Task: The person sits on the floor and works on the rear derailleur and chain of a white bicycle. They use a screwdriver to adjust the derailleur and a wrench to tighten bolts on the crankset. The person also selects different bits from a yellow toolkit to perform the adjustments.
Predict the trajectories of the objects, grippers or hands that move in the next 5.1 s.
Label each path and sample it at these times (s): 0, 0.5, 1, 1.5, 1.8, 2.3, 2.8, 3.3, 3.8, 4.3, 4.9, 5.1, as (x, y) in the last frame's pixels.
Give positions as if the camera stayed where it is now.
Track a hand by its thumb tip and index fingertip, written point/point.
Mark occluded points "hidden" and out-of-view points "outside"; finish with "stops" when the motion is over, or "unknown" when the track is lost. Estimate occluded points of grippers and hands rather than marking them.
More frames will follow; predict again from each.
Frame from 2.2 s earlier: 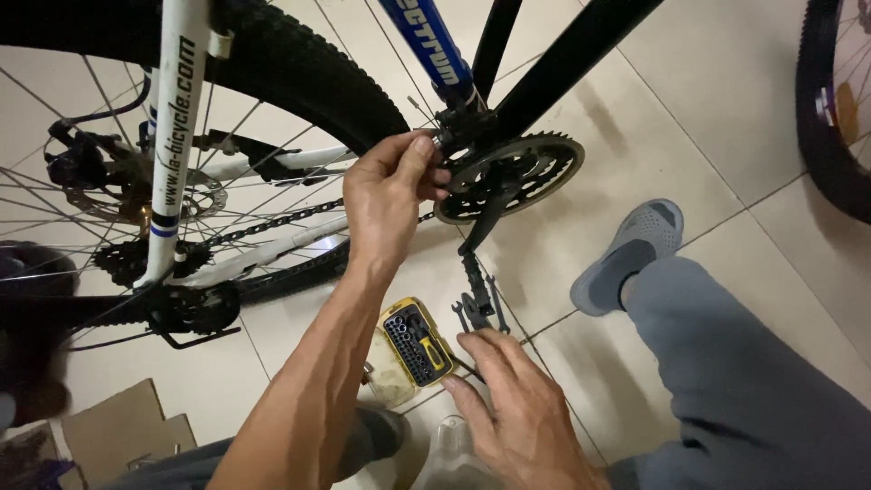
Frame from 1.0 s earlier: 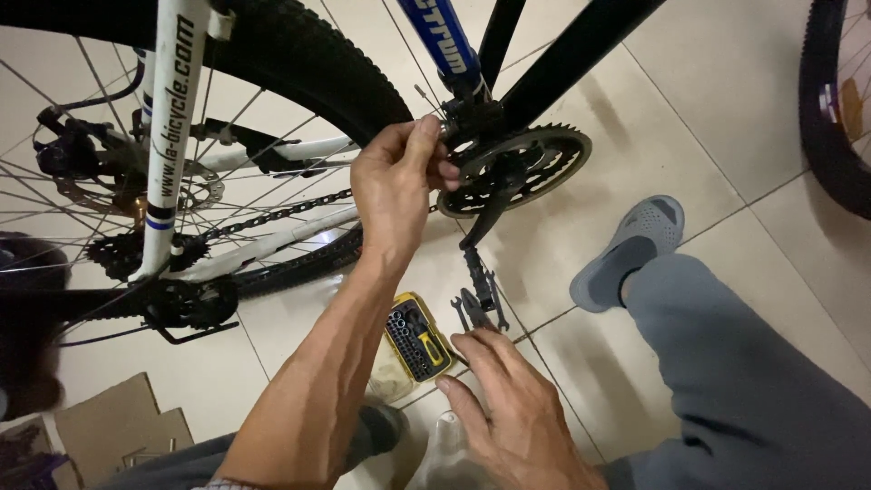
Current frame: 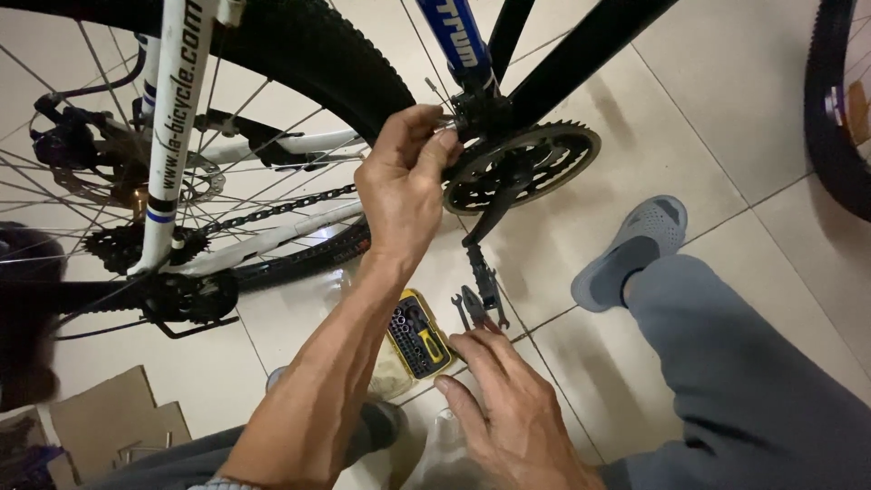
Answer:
small silver socket: (448, 125) (451, 122) (451, 122) (457, 128) (416, 228) (382, 313) (363, 357) (357, 349) hidden hidden hidden hidden
left hand: (450, 140)/(444, 112) (449, 137)/(448, 118) (446, 136)/(447, 119) (452, 140)/(454, 124) (447, 149)/(457, 148) (398, 225)/(404, 220) (370, 366)/(368, 369) (364, 347)/(363, 361) (350, 347)/(350, 358) (371, 334)/(375, 332) (425, 323)/(421, 306) (424, 311)/(420, 294)
right hand: (446, 386)/(448, 346) (441, 387)/(444, 344) (440, 387)/(444, 346) (442, 390)/(444, 346) (431, 397)/(438, 353) (423, 400)/(425, 358) (425, 385)/(433, 350) (437, 379)/(441, 361) (432, 360)/(439, 349) (447, 356)/(451, 342) (423, 320)/(427, 301) (428, 306)/(429, 288)

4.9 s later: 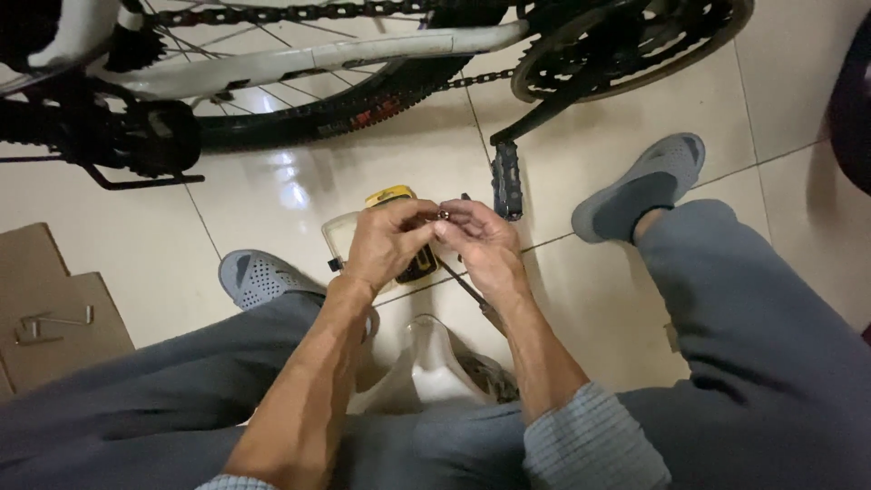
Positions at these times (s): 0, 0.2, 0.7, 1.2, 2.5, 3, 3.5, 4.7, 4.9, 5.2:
small silver socket: (442, 214) (452, 199) (542, 62) outside outside hidden hidden (344, 258) stops
wooden-handled screwdriver: (479, 301) (479, 301) (479, 301) (479, 301) (479, 301) (479, 301) (479, 301) (400, 296) (383, 287) (377, 280)
left hand: (441, 230)/(440, 210) (454, 214)/(455, 193) (541, 93)/(527, 61) outside outside (360, 234)/(356, 229) (350, 234)/(351, 228) (415, 255)/(414, 252) stops
right hand: (438, 227)/(443, 206) (457, 210)/(461, 189) (536, 198)/(528, 175) (528, 210)/(512, 188) (527, 209)/(517, 187) (463, 239)/(465, 233) (469, 284)/(475, 274) (424, 273)/(425, 272) (416, 267)/(417, 262) (402, 260)/(411, 249)

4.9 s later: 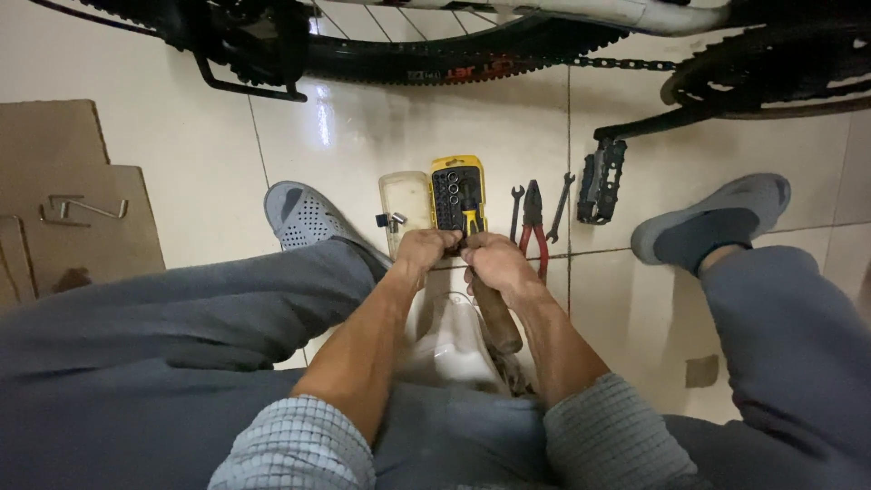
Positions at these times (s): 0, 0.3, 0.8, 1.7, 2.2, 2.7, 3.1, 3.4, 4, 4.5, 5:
short chrome socket: hidden hidden hidden hidden hidden (451, 226) (467, 207) (482, 189) (582, 167) (679, 145) outside
wooden-handled screwdriver: (483, 293) (477, 283) (483, 318) (483, 318) (483, 318) (493, 279) (498, 262) (500, 253) (496, 291) stops
left hand: (457, 238)/(459, 237) (453, 236)/(452, 237) (451, 237)/(449, 226) (433, 219)/(424, 206) (443, 208)/(418, 172) (435, 202)/(412, 172) (455, 220)/(453, 213) (483, 191)/(485, 178) (581, 184)/(576, 154) (655, 144)/(662, 119) outside
right hand: (467, 256)/(464, 249) (454, 245)/(460, 233) (457, 253)/(458, 235) (458, 267)/(451, 245) (458, 287)/(453, 248) (474, 267)/(464, 237) (482, 260)/(469, 231) (494, 263)/(489, 255) (532, 223)/(526, 207) (644, 232)/(646, 196) (644, 267)/(631, 224)

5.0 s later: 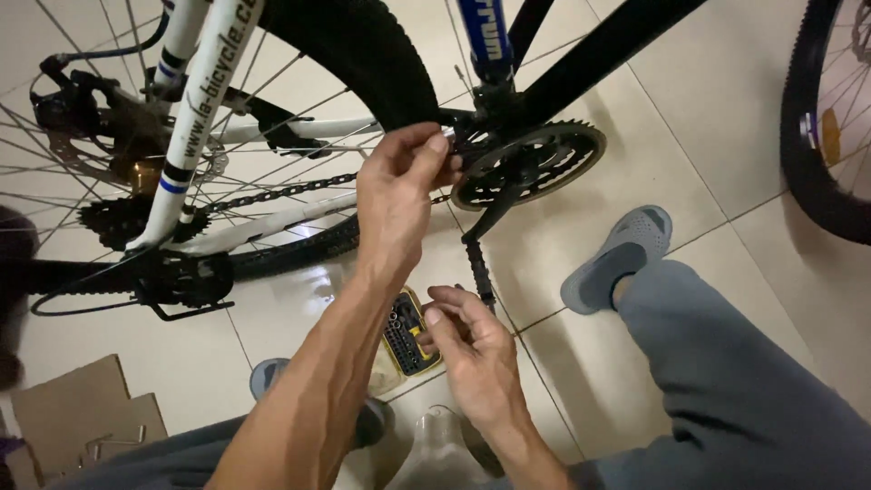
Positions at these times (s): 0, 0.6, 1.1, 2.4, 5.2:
short chrome socket: (448, 136) (466, 113) (471, 113) (479, 112) hidden
left hand: (438, 145)/(439, 132) (456, 125)/(456, 108) (460, 125)/(462, 110) (463, 123)/(470, 109) (353, 340)/(351, 335)
right hand: (434, 321)/(429, 296) (443, 310)/(438, 286) (441, 310)/(434, 288) (500, 115)/(504, 101) unknown

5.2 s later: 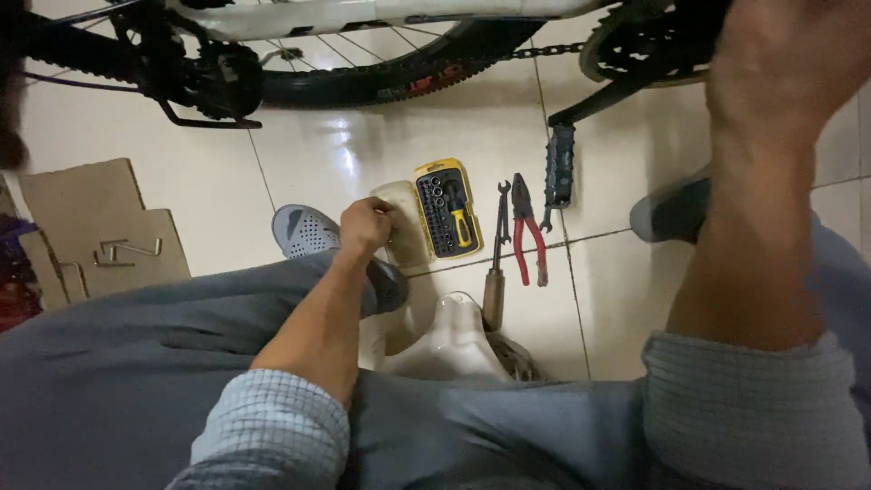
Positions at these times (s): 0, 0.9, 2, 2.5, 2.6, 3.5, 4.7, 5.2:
small silver socket: hidden hidden outside outside outside outside hidden (372, 203)
left hand: (393, 215)/(391, 210) (397, 225)/(389, 223) outside outside outside outside (412, 173)/(407, 172) (379, 228)/(380, 224)

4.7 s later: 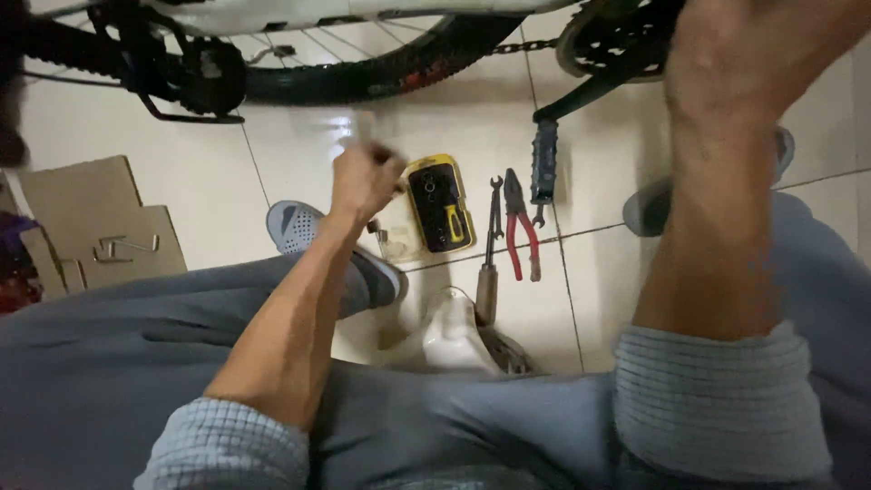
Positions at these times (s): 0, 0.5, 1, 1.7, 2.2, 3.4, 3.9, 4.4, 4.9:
small silver socket: (382, 235) hidden hidden outside outside outside outside outside outside
left hand: (404, 162)/(400, 162) (377, 217)/(378, 213) (377, 224)/(372, 218) outside outside outside outside outside outside

